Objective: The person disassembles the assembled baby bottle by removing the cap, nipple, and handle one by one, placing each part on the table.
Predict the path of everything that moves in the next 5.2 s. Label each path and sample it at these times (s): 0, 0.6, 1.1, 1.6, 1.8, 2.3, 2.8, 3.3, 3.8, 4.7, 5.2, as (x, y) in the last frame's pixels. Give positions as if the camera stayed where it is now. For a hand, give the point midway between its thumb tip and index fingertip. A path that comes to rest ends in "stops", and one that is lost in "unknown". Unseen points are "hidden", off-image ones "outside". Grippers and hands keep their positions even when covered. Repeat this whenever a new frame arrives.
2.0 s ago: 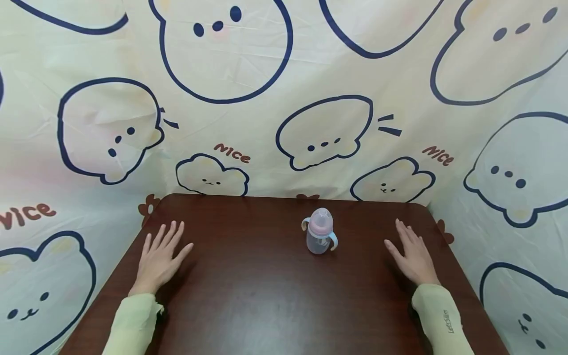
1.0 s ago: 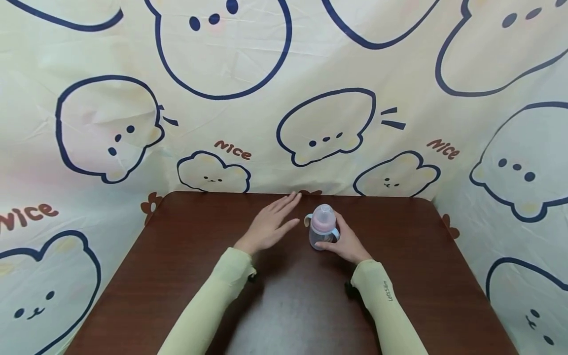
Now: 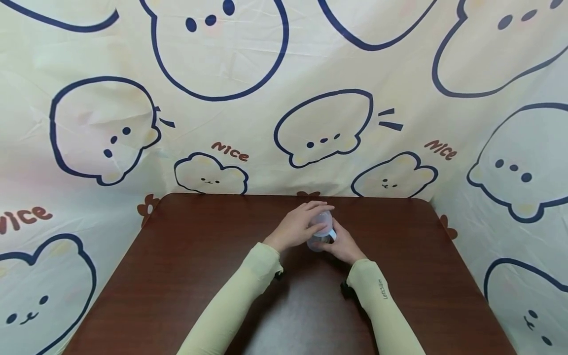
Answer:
clear baby bottle with blue handles: (319, 240) (317, 239) (313, 235) stops
clear plastic bottle cap: (323, 217) (314, 217) (300, 217) (290, 217) (286, 217) stops
bottle nipple with pink collar: (322, 225) (315, 224) (305, 223) (298, 223) (294, 223) (291, 225) (292, 224) (293, 224) (292, 226) stops
left hand: (324, 217) (315, 217) (302, 218) (291, 218) (287, 219) (282, 221) (288, 219) stops
right hand: (312, 230) (308, 230) (303, 230) (298, 230) (296, 230) stops

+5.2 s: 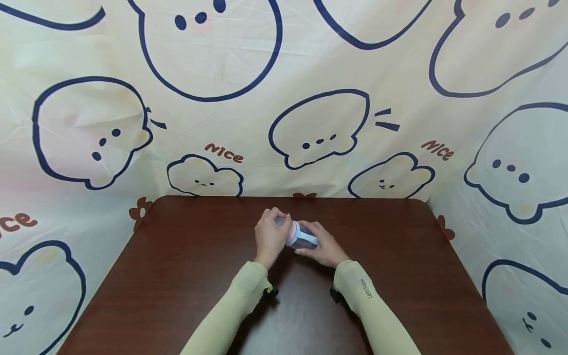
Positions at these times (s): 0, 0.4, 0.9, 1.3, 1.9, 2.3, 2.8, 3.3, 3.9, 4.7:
left hand: (283, 217) (287, 229) (288, 228) (290, 219) (288, 219) (287, 219) (287, 218) (288, 216) (287, 219) (283, 218)

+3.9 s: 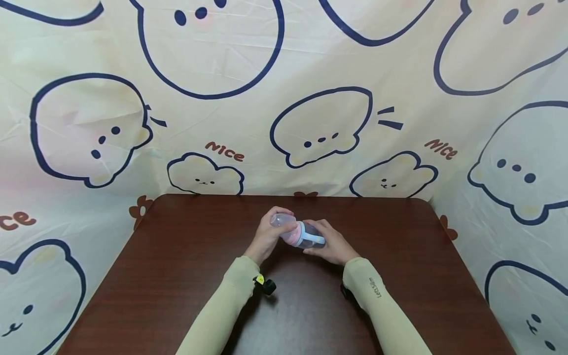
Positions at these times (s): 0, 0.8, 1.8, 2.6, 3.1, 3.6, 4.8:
clear plastic bottle cap: (282, 221) (279, 221) (262, 213) (246, 206) (243, 205) (236, 207) (221, 209)
left hand: (288, 218) (284, 217) (265, 206) (244, 198) (239, 199) (230, 199) (214, 202)

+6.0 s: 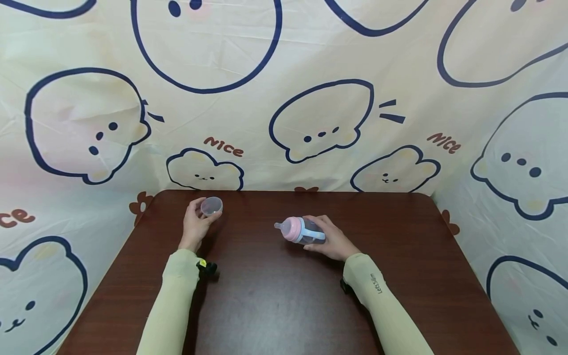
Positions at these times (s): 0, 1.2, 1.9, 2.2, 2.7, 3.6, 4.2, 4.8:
left hand: (207, 205) (202, 209) (201, 210) (202, 209) (216, 196) (287, 228) stops

